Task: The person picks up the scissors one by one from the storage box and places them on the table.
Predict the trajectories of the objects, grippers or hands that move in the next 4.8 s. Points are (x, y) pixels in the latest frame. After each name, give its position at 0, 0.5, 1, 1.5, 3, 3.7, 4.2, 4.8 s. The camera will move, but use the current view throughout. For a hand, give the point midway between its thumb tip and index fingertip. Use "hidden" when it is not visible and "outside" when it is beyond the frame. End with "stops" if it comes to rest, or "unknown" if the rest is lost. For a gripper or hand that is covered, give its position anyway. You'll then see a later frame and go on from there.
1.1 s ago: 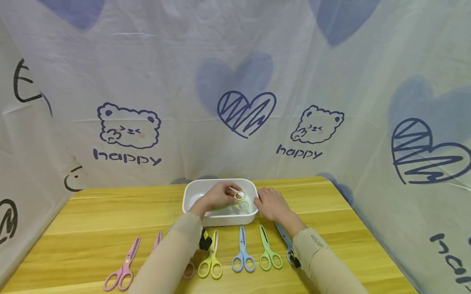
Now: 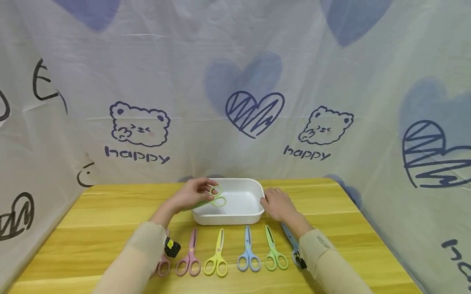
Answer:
light green scissors: (211, 198) (183, 212) (148, 241) (117, 247) (108, 252) (105, 258) (100, 266) (100, 264)
left hand: (215, 190) (189, 205) (159, 230) (131, 237) (115, 247) (115, 252) (111, 261) (106, 243)

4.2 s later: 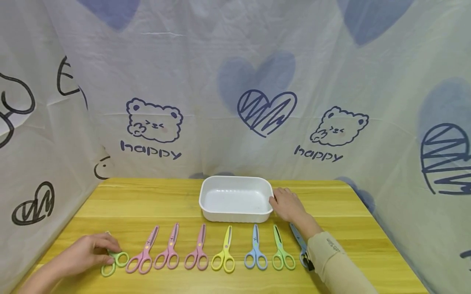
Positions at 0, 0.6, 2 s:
left hand: (124, 251) (119, 234) (131, 234)

